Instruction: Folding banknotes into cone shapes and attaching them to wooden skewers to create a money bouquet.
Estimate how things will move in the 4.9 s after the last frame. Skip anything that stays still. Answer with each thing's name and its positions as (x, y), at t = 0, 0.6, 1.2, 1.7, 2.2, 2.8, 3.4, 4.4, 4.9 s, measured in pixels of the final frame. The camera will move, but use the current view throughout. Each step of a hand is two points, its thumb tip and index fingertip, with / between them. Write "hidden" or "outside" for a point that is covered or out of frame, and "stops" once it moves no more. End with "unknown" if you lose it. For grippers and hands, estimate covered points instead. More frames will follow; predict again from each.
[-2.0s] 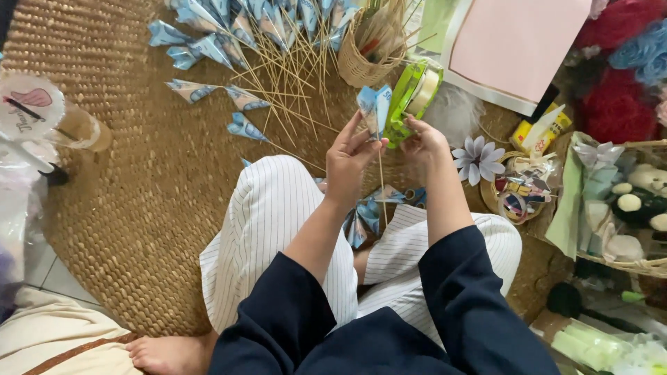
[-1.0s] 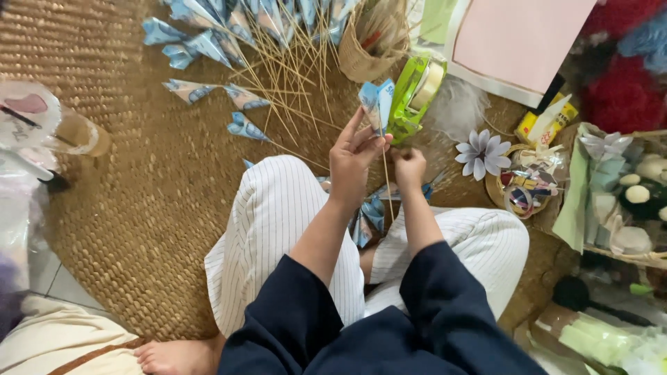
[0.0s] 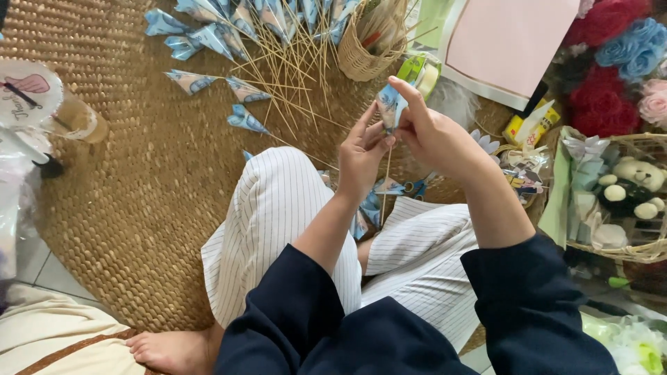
blue banknote cone on a wooden skewer: (391, 108) (400, 108) (403, 115) (407, 115) (408, 115) (406, 117) (409, 121) (406, 123) (411, 120)
left hand: (394, 138)/(374, 101) (400, 142)/(380, 101) (400, 150)/(380, 107) (405, 154)/(385, 108) (403, 156)/(386, 110) (401, 158)/(382, 111) (405, 155)/(378, 108) (400, 157)/(374, 109) (396, 147)/(391, 132)
right hand: (403, 140)/(395, 82) (400, 140)/(422, 72) (396, 148)/(431, 80) (406, 143)/(436, 79) (406, 144)/(440, 79) (400, 142)/(432, 82) (411, 147)/(429, 100) (401, 150)/(411, 146) (412, 146)/(414, 146)

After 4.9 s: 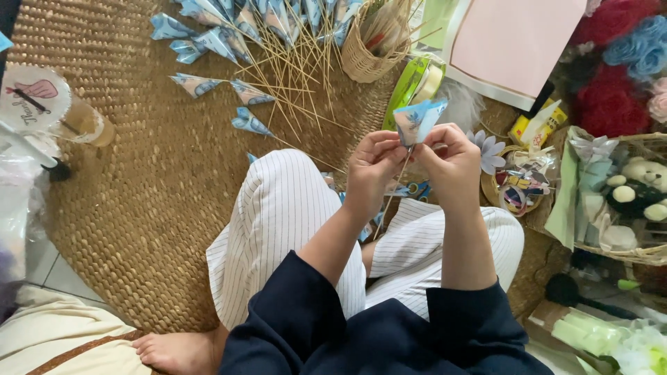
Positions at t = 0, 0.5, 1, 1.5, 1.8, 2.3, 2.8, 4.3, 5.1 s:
blue banknote cone on a wooden skewer: (417, 123) (430, 118) (427, 117) (428, 121) (438, 125) (386, 109) (394, 115) (349, 26) hidden
blue folded banknote cone: (327, 180) (327, 180) (327, 180) (327, 180) (327, 180) (327, 180) (327, 180) hidden (372, 136)
left hand: (402, 150)/(396, 135) (408, 151)/(408, 141) (409, 153)/(408, 142) (406, 151)/(409, 144) (414, 156)/(416, 147) (385, 138)/(383, 128) (399, 148)/(396, 133) (356, 198)/(338, 171) (377, 140)/(361, 136)
right hand: (418, 150)/(420, 149) (418, 147)/(424, 144) (414, 150)/(424, 142) (414, 143)/(437, 136) (430, 146)/(448, 140) (388, 196)/(382, 191) (401, 205)/(393, 198) (346, 81)/(338, 81) outside

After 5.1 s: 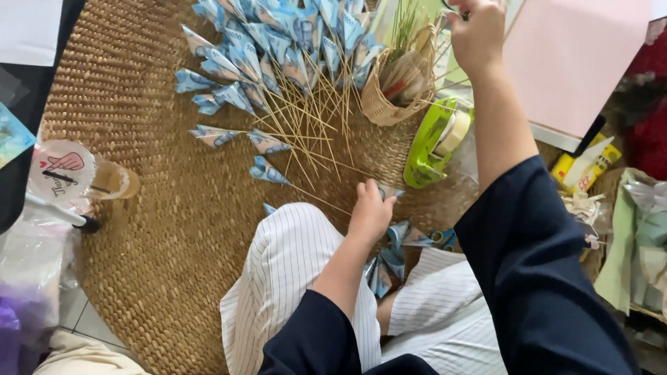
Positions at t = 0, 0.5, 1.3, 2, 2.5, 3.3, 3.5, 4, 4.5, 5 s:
blue folded banknote cone: (388, 194) (389, 187) (392, 187) (393, 187) (390, 180) (367, 158) (357, 160) (373, 159) (373, 150) (365, 147)
thin wooden skewer: hidden hidden hidden hidden hidden outside outside (641, 104) (562, 36) outside
left hand: (394, 194)/(377, 186) (398, 192)/(381, 183) (399, 190)/(381, 179) (402, 192)/(385, 180) (403, 185)/(384, 178) (375, 180)/(372, 169) (368, 185)/(363, 173) (384, 181)/(376, 172) (383, 170)/(377, 162) (379, 167)/(371, 158)
right hand: (448, 13)/(451, 6) (434, 4)/outside (421, 9)/(432, 19) (439, 7)/(443, 19) unknown

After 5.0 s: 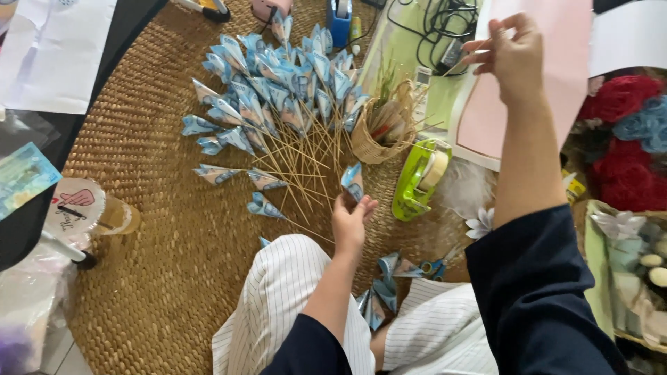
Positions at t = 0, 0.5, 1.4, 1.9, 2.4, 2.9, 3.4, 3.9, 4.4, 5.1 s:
blue folded banknote cone: (352, 182) (351, 175) (459, 236) (460, 242) (416, 262) (385, 256) (386, 230) (386, 213) (407, 225) (403, 236)
thin wooden skewer: (464, 57) (460, 148) (451, 372) (448, 363) (449, 364) (466, 300) (472, 302) (454, 278) (427, 295) (420, 302)
left hand: (365, 200)/(358, 191) (360, 203)/(358, 192) (456, 304)/(462, 275) (454, 308)/(456, 274) (469, 330)/(469, 292) (332, 244)/(332, 225) (366, 212)/(365, 201) (387, 232)/(378, 209) (421, 259)/(407, 231) (415, 270)/(412, 241)
right hand: (490, 22)/(492, 31) (575, 165)/(581, 163) (465, 326)/(470, 312) (455, 325)/(466, 316) (445, 308)/(461, 316) (470, 298)/(474, 292) (472, 323)/(469, 308) (454, 305)/(450, 290) (435, 326)/(429, 309) (428, 330)/(421, 315)

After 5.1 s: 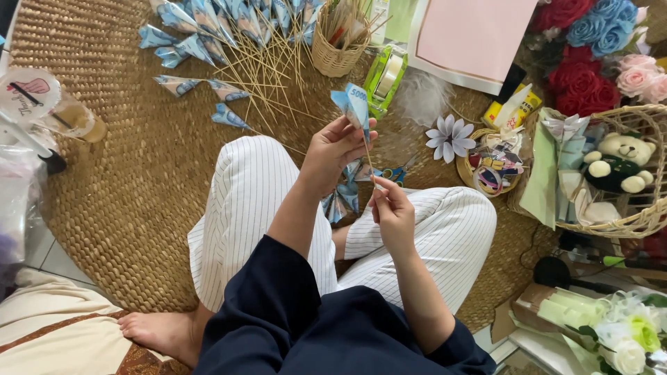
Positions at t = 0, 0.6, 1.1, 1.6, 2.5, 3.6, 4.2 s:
blue folded banknote cone: (353, 106) (363, 104) (350, 98) (343, 92) (347, 93) (353, 90) (358, 89)
thin wooden skewer: (370, 167) (370, 164) (355, 168) (346, 155) (348, 154) (341, 153) (347, 151)
left hand: (363, 131)/(361, 108) (370, 138)/(358, 106) (354, 127)/(342, 102) (347, 118)/(334, 94) (350, 118)/(337, 95) (354, 118)/(340, 89) (358, 121)/(342, 89)
right hand: (378, 192)/(371, 178) (373, 187)/(368, 174) (368, 163)/(365, 153) (378, 92)/(377, 103) (374, 122)/(376, 127) (354, 115)/(349, 60) (360, 113)/(352, 50)

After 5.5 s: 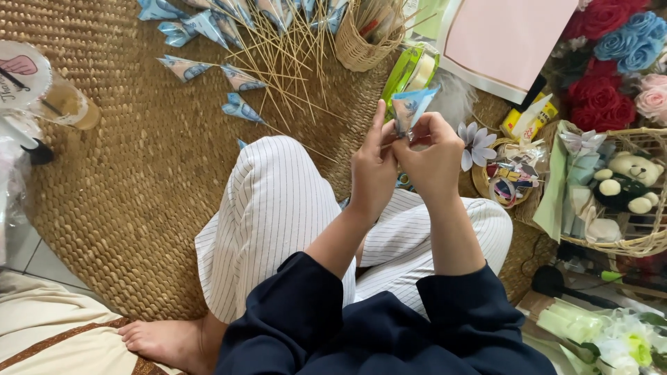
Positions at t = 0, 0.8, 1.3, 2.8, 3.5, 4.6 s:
blue folded banknote cone: (411, 108) (408, 106) (411, 107) (416, 103) (418, 102) (398, 101)
thin wooden skewer: hidden (378, 203) (377, 206) (396, 184) (405, 183) (400, 180)
left hand: (403, 141)/(379, 102) (403, 142)/(373, 98) (404, 144)/(374, 100) (407, 150)/(403, 112) (411, 152)/(408, 110) (392, 134)/(387, 122)
right hand: (403, 139)/(409, 131) (409, 138)/(411, 130) (404, 140)/(412, 132) (408, 134)/(422, 123) (437, 137)/(437, 129) (404, 162)/(404, 159)

